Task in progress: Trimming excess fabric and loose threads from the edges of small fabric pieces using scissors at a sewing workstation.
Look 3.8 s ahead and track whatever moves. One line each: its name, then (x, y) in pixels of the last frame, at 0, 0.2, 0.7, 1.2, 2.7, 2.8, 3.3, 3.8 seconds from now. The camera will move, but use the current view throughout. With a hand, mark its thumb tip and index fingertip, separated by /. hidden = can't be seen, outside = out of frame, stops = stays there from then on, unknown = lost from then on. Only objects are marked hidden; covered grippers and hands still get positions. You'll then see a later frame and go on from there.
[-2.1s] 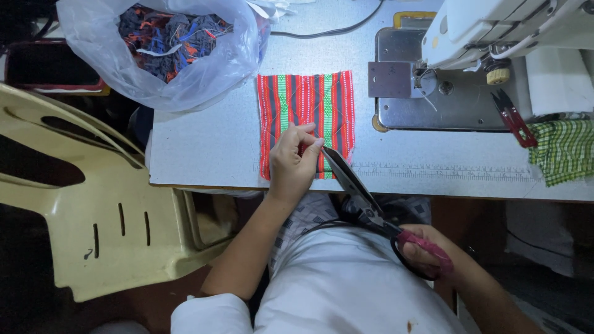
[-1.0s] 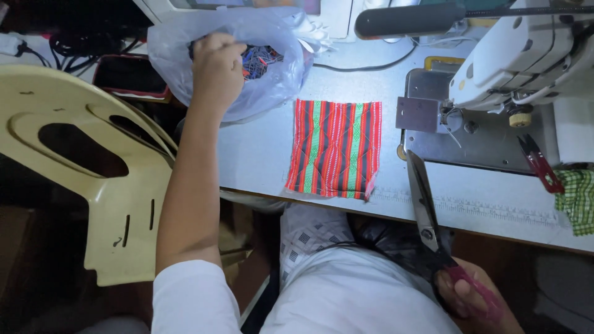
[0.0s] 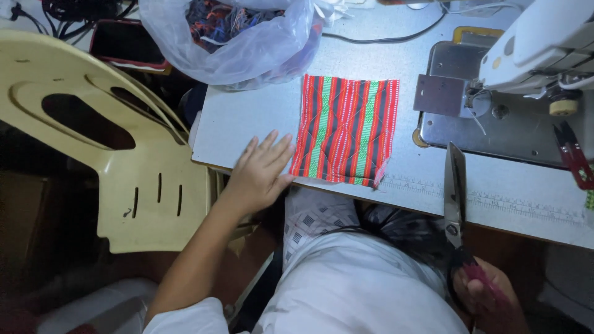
large scissors with pink-wrapped handle: (455, 234) (452, 230) (433, 246) (430, 241) (439, 249) (440, 249) (447, 248) (446, 248)
red striped fabric square with white quilted back: (346, 131) (346, 131) (346, 131) (346, 131) (355, 141) (359, 143) (383, 124) (366, 101)
left hand: (292, 175)/(294, 147) (290, 181)/(290, 174) (280, 187)/(281, 191) (223, 28)/(240, 13) (383, 196)/(387, 188) (380, 197)/(385, 195) (317, 129)/(327, 125) (294, 105)/(302, 100)
right hand: (466, 278)/(466, 284) (462, 278)/(463, 283) (440, 291)/(450, 291) (437, 286)/(432, 281) (437, 293)/(451, 292) (437, 293)/(452, 292) (445, 290)/(453, 291) (446, 289)/(450, 286)

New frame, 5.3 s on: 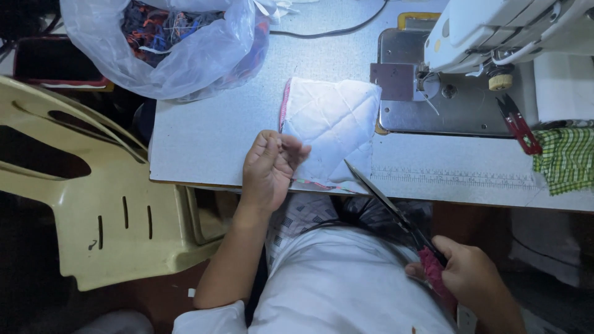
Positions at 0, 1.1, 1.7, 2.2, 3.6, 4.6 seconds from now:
large scissors with pink-wrapped handle: (408, 227) (412, 234) (414, 233) (413, 233) (372, 216) (405, 236)
left hand: (277, 138)/(282, 146) (306, 136)/(310, 143) (262, 173)/(274, 173) (292, 158)/(293, 161) outside/(146, 10) (290, 188)/(294, 187)
right hand: (405, 269)/(437, 272) (411, 278)/(449, 279) (417, 278)/(446, 279) (413, 276)/(442, 279) (388, 254)/(399, 253) (425, 279)/(431, 274)

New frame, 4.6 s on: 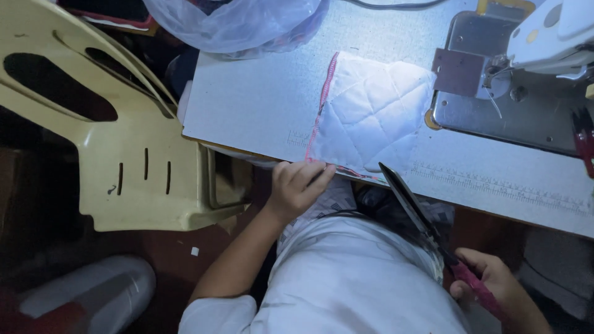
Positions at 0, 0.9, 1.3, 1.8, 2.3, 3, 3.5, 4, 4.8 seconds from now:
large scissors with pink-wrapped handle: (432, 239) (392, 209) (385, 205) (381, 201) (388, 200) (373, 205) (374, 208) (364, 203) (373, 201)
red striped fabric square with white quilted back: (369, 115) (351, 125) (343, 123) (338, 120) (339, 120) (333, 125) (335, 125) (332, 126) (344, 118)
left hand: (328, 170)/(334, 169) (287, 174)/(292, 176) (281, 172)/(287, 179) (278, 168)/(282, 172) (279, 168)/(282, 172) (276, 177)/(279, 180) (277, 176)/(277, 178) (271, 175)/(272, 178) (273, 152)/(277, 159)
right hand: (447, 286)/(452, 282) (416, 249)/(440, 238) (405, 241)/(426, 235) (397, 239)/(430, 224) (403, 239)/(431, 230) (392, 246)/(394, 237) (390, 248)/(401, 246) (381, 239)/(378, 235) (391, 233)/(413, 234)

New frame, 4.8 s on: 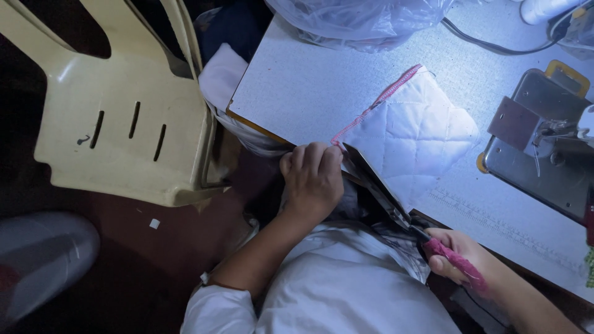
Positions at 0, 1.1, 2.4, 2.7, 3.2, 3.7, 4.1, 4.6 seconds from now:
large scissors with pink-wrapped handle: (407, 223) (404, 216) (399, 209) (399, 208) (417, 205) (450, 225) (480, 252) (488, 267)
red striped fabric square with white quilted back: (408, 135) (408, 134) (406, 132) (409, 132) (432, 133) stops
left hand: (333, 153)/(334, 160) (330, 156)/(337, 147) (332, 145)/(333, 146) (332, 145)/(333, 147) (331, 147)/(336, 145) (341, 132)/(335, 140) outside outside
right hand: (427, 260)/(438, 263) (422, 256)/(425, 257) (417, 247)/(431, 247) (410, 245)/(426, 247) (431, 238)/(448, 241) (461, 281)/(462, 276) (493, 304)/(477, 304) (495, 321)/(485, 319)

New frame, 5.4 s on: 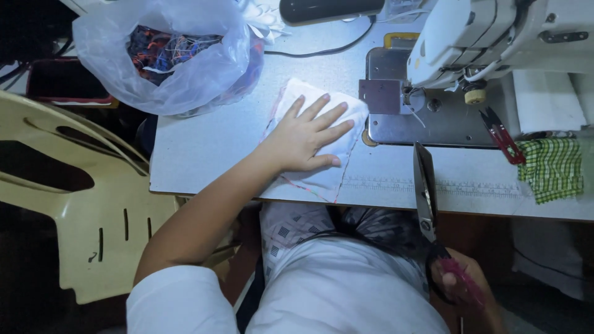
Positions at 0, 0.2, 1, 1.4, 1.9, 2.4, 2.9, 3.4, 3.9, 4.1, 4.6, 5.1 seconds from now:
large scissors with pink-wrapped handle: (429, 227) (432, 227) (428, 227) (419, 229) (402, 214) (392, 214) (392, 219) (386, 220) (385, 218) (387, 217) (392, 216) (391, 211)
red striped fabric square with white quilted back: (314, 139) (295, 146) (295, 146) (301, 154) (316, 165) (310, 173) (305, 175) (304, 177) stops
left hand: (340, 164)/(351, 122) (334, 156)/(327, 118) (331, 152)/(333, 123) (338, 134)/(329, 106) (330, 129)/(317, 117) (334, 122)/(327, 131) (329, 128)/(310, 128) (320, 130)/(338, 116) (320, 131)/(339, 116) (319, 131)/(339, 116) (327, 139)/(334, 112) (323, 143)/(334, 112)
right hand: (441, 274)/(444, 272) (442, 269)/(444, 268) (441, 273)/(444, 275) (424, 275)/(434, 274) (398, 247)/(407, 245) (389, 254)/(398, 246) (385, 261)/(394, 251) (381, 264)/(396, 254) (377, 261)/(398, 256) (376, 260)/(394, 255) (382, 257)/(407, 258) (379, 255)/(404, 250)

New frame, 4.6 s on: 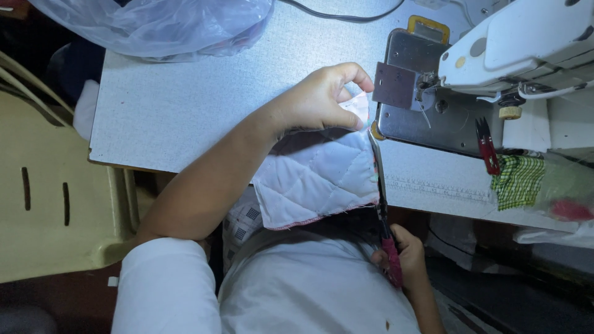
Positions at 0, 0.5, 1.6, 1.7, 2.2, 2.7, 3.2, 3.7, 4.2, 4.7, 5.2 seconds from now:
large scissors with pink-wrapped handle: (383, 210) (385, 206) (385, 205) (385, 205) (386, 205) (386, 197) (383, 195) stops
red striped fabric square with white quilted back: (317, 165) (313, 166) (312, 168) (312, 168) (313, 168) (313, 169) (313, 170) (311, 170) (307, 173) (305, 173) (302, 168)
left hand: (359, 127)/(369, 95) (353, 131)/(368, 96) (350, 129)/(368, 96) (349, 129)/(368, 96) (350, 129)/(366, 95) (351, 131)/(368, 92) (352, 132)/(369, 95) (352, 134)/(367, 105) (354, 141)/(357, 125) (351, 141)/(353, 128) (330, 121)/(343, 110)
right hand: (370, 250)/(394, 253) (371, 250)/(391, 244) (375, 253)/(393, 246) (374, 252)/(394, 247) (372, 244)/(399, 249) (371, 246)/(391, 239) (368, 244)/(392, 240) (368, 237)/(395, 244) (367, 241)/(383, 235) (367, 237)/(384, 235) (382, 242)/(395, 237)

